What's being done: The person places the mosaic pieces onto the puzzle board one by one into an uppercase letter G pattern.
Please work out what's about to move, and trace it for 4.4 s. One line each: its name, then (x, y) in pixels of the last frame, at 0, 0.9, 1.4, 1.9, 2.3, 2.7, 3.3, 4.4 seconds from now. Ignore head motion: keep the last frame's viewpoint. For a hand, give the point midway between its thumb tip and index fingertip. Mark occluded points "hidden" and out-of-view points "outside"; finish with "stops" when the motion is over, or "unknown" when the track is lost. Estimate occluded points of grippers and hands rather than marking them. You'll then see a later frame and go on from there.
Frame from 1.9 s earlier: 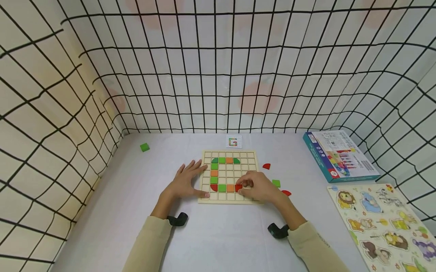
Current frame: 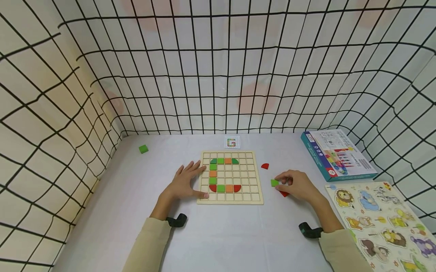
green square mosaic piece: (275, 183) (264, 176) (248, 176) (239, 179) stops
right hand: (278, 183) (268, 177) (251, 178) (243, 180) (241, 181) (241, 181) (249, 173) (268, 164)

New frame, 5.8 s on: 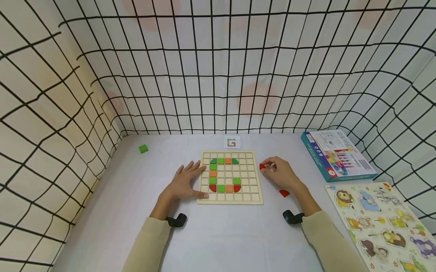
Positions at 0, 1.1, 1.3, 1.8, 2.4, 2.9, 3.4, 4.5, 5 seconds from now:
red quarter-circle mosaic piece: (262, 166) (242, 172) (239, 172) (237, 173) stops
red quarter-circle mosaic piece: (284, 193) (284, 193) (284, 193) (284, 193) (284, 193) (284, 193) hidden (281, 189) (272, 177)
right hand: (265, 167) (243, 173) (241, 173) (239, 173) (243, 172) (265, 176) (281, 188) (285, 189) (276, 178)

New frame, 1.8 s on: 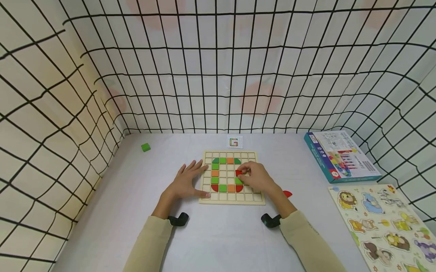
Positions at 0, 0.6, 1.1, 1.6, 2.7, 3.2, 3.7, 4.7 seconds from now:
red quarter-circle mosaic piece: (287, 193) (287, 193) (287, 193) hidden (283, 189) (275, 178) (254, 170) hidden
right hand: (241, 173) (246, 172) (268, 177) (283, 188) (287, 189) (279, 178) (258, 170) unknown

